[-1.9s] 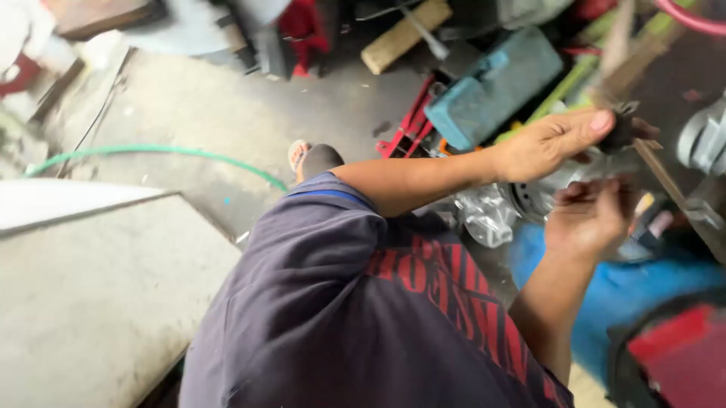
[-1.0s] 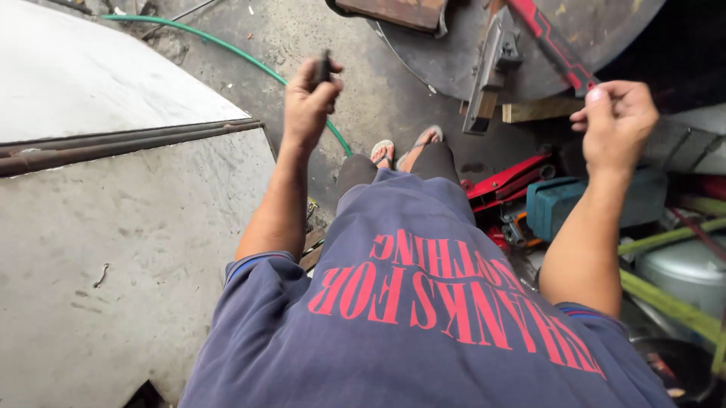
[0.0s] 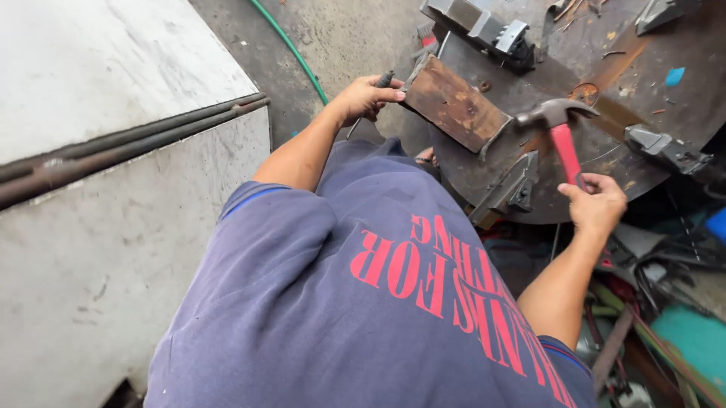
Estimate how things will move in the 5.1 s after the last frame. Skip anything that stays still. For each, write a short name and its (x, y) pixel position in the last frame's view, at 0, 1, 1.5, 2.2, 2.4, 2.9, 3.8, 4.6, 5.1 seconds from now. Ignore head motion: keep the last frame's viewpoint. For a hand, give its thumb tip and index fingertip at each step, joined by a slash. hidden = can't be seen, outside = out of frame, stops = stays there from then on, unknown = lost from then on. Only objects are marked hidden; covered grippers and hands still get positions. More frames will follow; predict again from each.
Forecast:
flathead screwdriver with rubber-wrapped handle: (378, 88) (479, 123) (474, 100) (464, 94) (465, 93) (469, 100) (471, 119) (466, 109) (459, 107)
claw hammer with red and black handle: (568, 156) (605, 238) (596, 227) (506, 217) (498, 244) (500, 243) (527, 260) (524, 246) (513, 244)
brown wooden block: (456, 104) (440, 85) stops
left hand: (403, 97)/(404, 89) (495, 152)/(503, 146) (497, 111)/(510, 105) (493, 106)/(477, 108) (493, 106)/(478, 109) (498, 114)/(481, 114) (497, 131)/(483, 131) (492, 120)/(482, 122) (484, 115)/(473, 119)
right hand: (561, 184)/(582, 174) (573, 221)/(588, 224) (564, 212)/(579, 213) (479, 221)/(464, 233) (465, 233)/(458, 235) (471, 236)/(470, 240) (506, 253)/(482, 255) (503, 241)/(481, 246) (482, 236)/(472, 239)

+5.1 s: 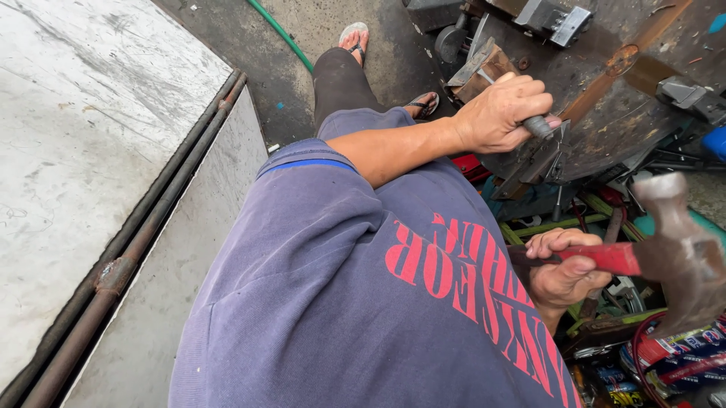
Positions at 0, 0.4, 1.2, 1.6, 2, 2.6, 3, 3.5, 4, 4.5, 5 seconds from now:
flathead screwdriver with rubber-wrapped handle: (520, 109) (512, 103) (514, 123) (532, 121) (512, 121) (473, 102) (477, 117) (469, 108) (469, 110) (523, 101) (582, 91)
claw hammer with red and black handle: (610, 258) (559, 227) (546, 219) (568, 238) (563, 231) (528, 217) (508, 173) (501, 137) (563, 149) (570, 146) (626, 137)
brown wooden block: (484, 77) (484, 77) (484, 77) (484, 77) (484, 77) (488, 116) (460, 123) (462, 98) (514, 118) (564, 111) (630, 89)
left hand: (556, 122)/(536, 118) (550, 122)/(531, 117) (543, 136)/(531, 130) (570, 142)/(554, 133) (548, 138)/(532, 131) (517, 129)/(495, 127) (508, 129)/(491, 125) (503, 118)/(486, 114) (489, 128)/(503, 96) (538, 115)/(561, 81) (592, 115)/(605, 74)
right hand: (583, 263)/(556, 244) (532, 233)/(514, 237) (523, 208)/(500, 223) (551, 235)/(521, 237) (546, 232)/(517, 235) (509, 219)/(493, 236) (482, 168)/(495, 159) (464, 150)/(487, 155) (519, 152)/(530, 164) (545, 151)/(548, 156) (589, 151)/(603, 155)

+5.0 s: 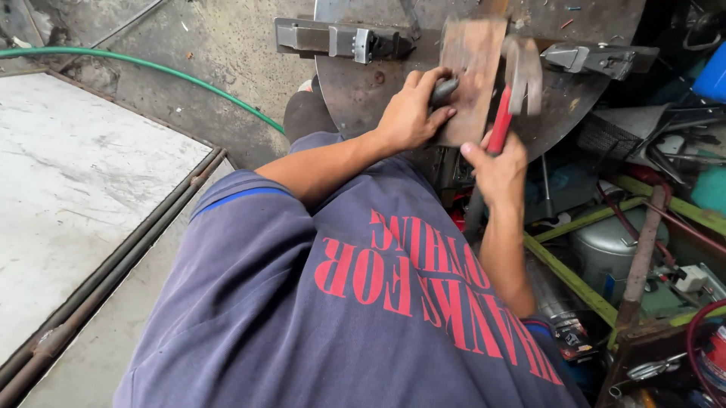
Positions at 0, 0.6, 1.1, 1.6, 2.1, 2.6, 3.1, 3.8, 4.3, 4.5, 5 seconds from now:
flathead screwdriver with rubber-wrapped handle: (433, 95) (528, 65) (561, 5) outside outside outside (542, 5) (538, 10) (542, 2) (536, 3) (521, 1)
claw hammer with red and black handle: (500, 125) (559, 98) (613, 105) (621, 97) (634, 88) (624, 61) (639, 80) (655, 104) (551, 171) (534, 162) (519, 144)
brown wooden block: (467, 82) (489, 68) stops
left hand: (453, 114)/(448, 74) (556, 93)/(546, 78) (607, 2)/(588, 1) outside outside outside outside (573, 1)/(562, 2) (573, 5)/outside (548, 20)/outside (542, 17)/(537, 5)
right hand: (470, 147)/(485, 148) (533, 110)/(543, 104) (571, 130)/(583, 126) (576, 122)/(588, 118) (579, 117)/(593, 116) (621, 83)/(613, 92) (623, 87)/(612, 110) (621, 102)/(603, 128) (539, 175)/(546, 180) (520, 169)/(535, 169) (567, 121)/(580, 115)

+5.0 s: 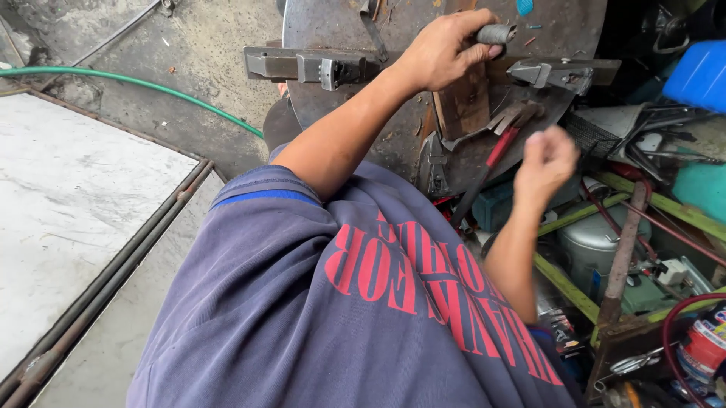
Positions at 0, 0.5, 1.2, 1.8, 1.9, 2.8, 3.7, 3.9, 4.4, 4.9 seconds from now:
flathead screwdriver with rubber-wrapped handle: (476, 34) (478, 37) (482, 38) (476, 40) (486, 43) (489, 39) (477, 66) (476, 70) (475, 74) (582, 76)
left hand: (496, 49)/(492, 37) (479, 55)/(486, 27) (487, 55)/(498, 14) (446, 138)/(460, 116) (448, 139)/(467, 120) (453, 138)/(466, 111) (454, 140)/(463, 114) (456, 143)/(465, 113) (454, 140)/(464, 115) (463, 127)/(470, 108)
right hand: (533, 137)/(545, 131) (486, 58)/(491, 34) (498, 65)/(482, 80) (461, 55)/(477, 26) (467, 56)/(483, 27) (481, 40)/(494, 36) (474, 68)/(479, 65) (474, 74)/(475, 73) (472, 78)/(473, 80) (588, 36)/(567, 56)

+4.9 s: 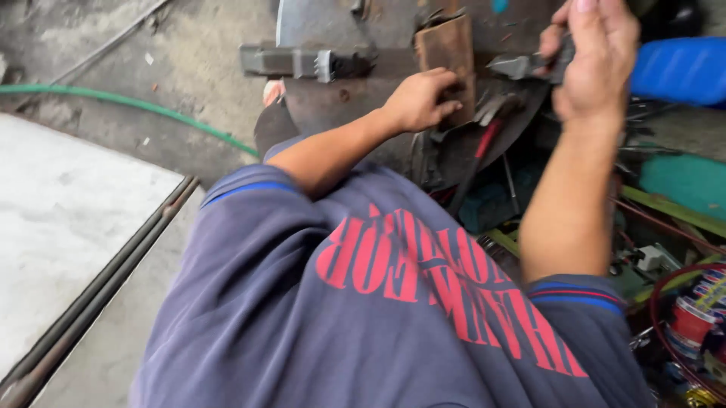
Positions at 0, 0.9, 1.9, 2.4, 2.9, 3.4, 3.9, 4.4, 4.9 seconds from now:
flathead screwdriver with rubber-wrapped handle: (571, 40) (517, 100) (420, 14) (422, 8) (468, 204) (443, 45) (430, 125) (435, 112) (426, 57)
brown wooden block: (447, 70) (466, 149) stops
left hand: (457, 107)/(462, 89) (489, 139)/(503, 115) (408, 11)/(391, 39) (425, 12)/(402, 21) (456, 214)/(439, 181) (420, 46)/(401, 28) (440, 135)/(412, 115) (461, 137)/(439, 107) (414, 57)/(405, 70)
right hand: outside/(555, 23) (565, 99)/(508, 65) (431, 150)/(424, 155) (377, 172)/(404, 185) (488, 58)/(508, 74) (413, 118)/(421, 128) (453, 116)/(455, 111) (469, 135)/(449, 107) (542, 125)/(554, 114)

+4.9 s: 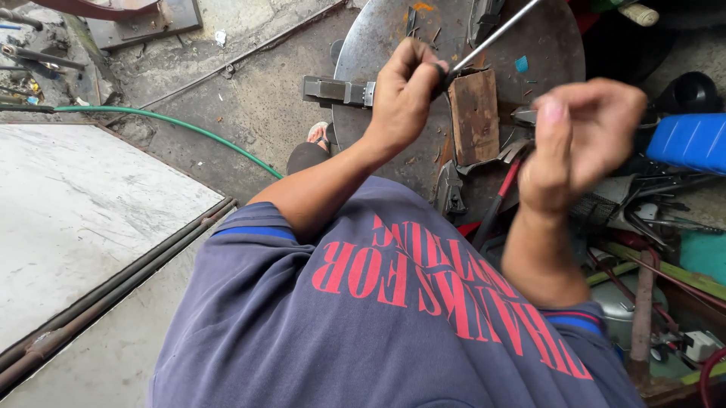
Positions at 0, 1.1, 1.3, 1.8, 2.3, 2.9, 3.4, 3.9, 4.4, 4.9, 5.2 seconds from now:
flathead screwdriver with rubber-wrapped handle: (454, 70) (503, 74) (520, 76) (530, 106) (536, 112) (515, 123) (568, 94) (536, 93) (551, 94) (568, 66) (563, 32)
left hand: (444, 70)/(437, 79) (498, 72)/(480, 83) (512, 79)/(501, 86) (526, 120)/(517, 120) (528, 126)/(518, 129) (502, 140)/(494, 133) (501, 112)/(495, 115) (552, 88)/(527, 107) (536, 97)/(566, 84) (557, 87)/(565, 61) (571, 56)/(628, 45)
right hand: (544, 103)/(555, 101) (506, 78)/(520, 78) (510, 97)/(541, 61) (540, 127)/(524, 83) (547, 133)/(545, 109) (508, 142)/(504, 125) (551, 120)/(568, 94) (522, 121)/(569, 98) (540, 122)/(581, 69) (593, 84)/(573, 92) (568, 62)/(551, 73)

